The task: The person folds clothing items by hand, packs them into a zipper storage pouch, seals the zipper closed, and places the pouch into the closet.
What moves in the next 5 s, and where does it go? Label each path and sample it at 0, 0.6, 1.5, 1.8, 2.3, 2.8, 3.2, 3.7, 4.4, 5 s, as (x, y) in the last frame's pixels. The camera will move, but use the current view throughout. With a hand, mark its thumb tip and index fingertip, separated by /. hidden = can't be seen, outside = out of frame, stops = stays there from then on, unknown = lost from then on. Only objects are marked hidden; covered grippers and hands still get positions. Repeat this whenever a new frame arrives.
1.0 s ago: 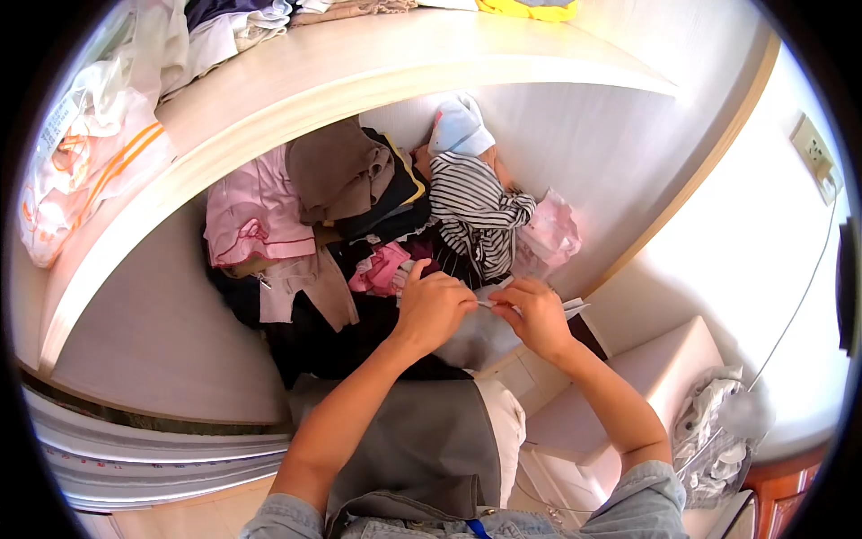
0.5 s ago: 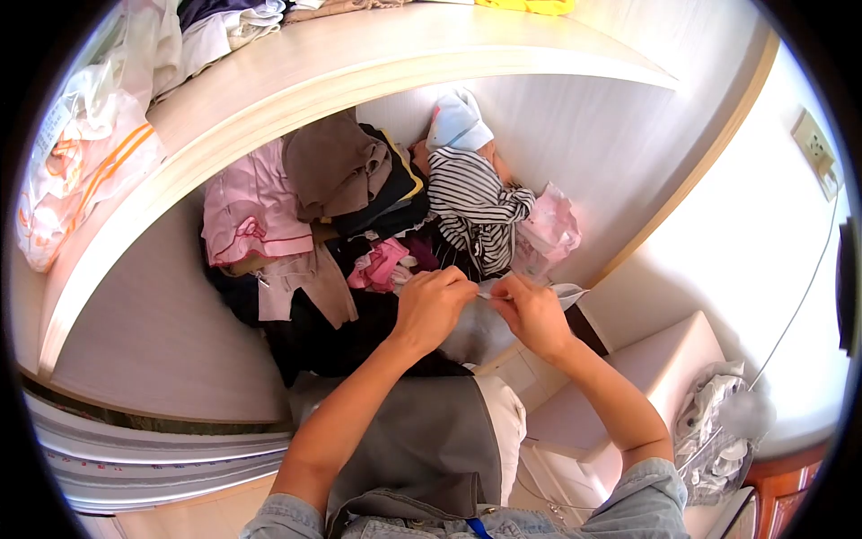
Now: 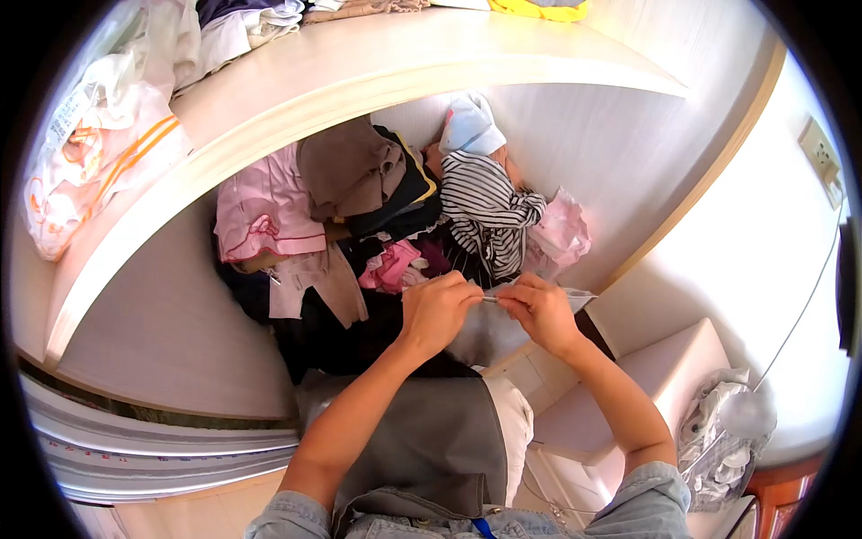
left hand: (476, 299)/(476, 295) (483, 299)/(478, 291) (483, 303)/(479, 300) (481, 305)/(476, 302) (483, 300)/(476, 295) (481, 299)/(476, 294) (475, 295)/(469, 292) (496, 302)/(493, 295) stops
right hand: (503, 302)/(502, 294) (509, 307)/(507, 297) (504, 309)/(506, 303) (508, 310)/(512, 303) (515, 305)/(521, 300) (508, 306)/(511, 299) (520, 302)/(523, 298) stops

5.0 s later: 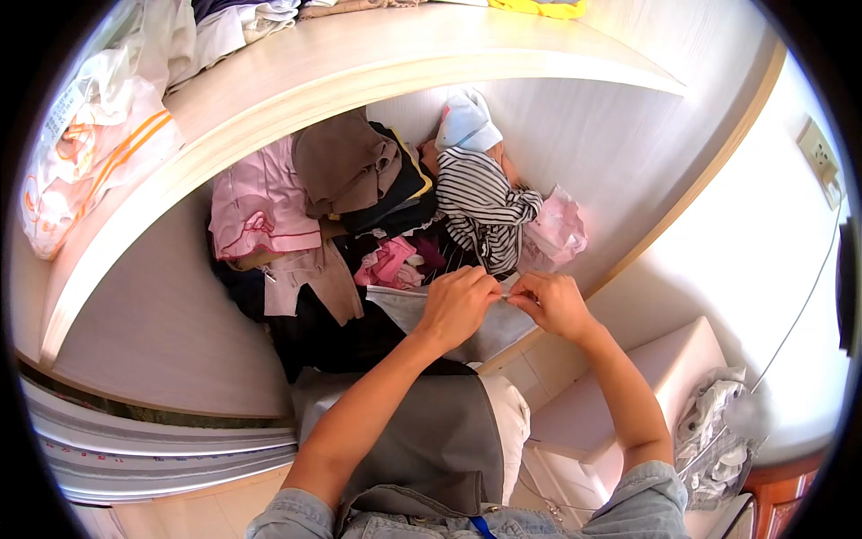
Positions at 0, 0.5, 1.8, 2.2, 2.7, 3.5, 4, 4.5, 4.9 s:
gray zipper storage pouch: (477, 325) (477, 324) (475, 322) (474, 322) (473, 323) (476, 316) (475, 321) (539, 249) (543, 249)
left hand: (496, 295)/(495, 292) (504, 296)/(502, 286) (499, 293)/(499, 286) (500, 290)/(502, 277) (496, 292)/(488, 284) (475, 278)/(465, 272) (501, 300)/(498, 285) (431, 322)/(409, 285) (449, 356)/(432, 322)
right hand: (513, 302)/(521, 295) (517, 296)/(520, 290) (518, 290)/(517, 285) (512, 294)/(514, 284) (513, 298)/(516, 292) (535, 285)/(540, 276) (513, 306)/(514, 296) (593, 232)/(600, 229) (509, 264)/(502, 235)

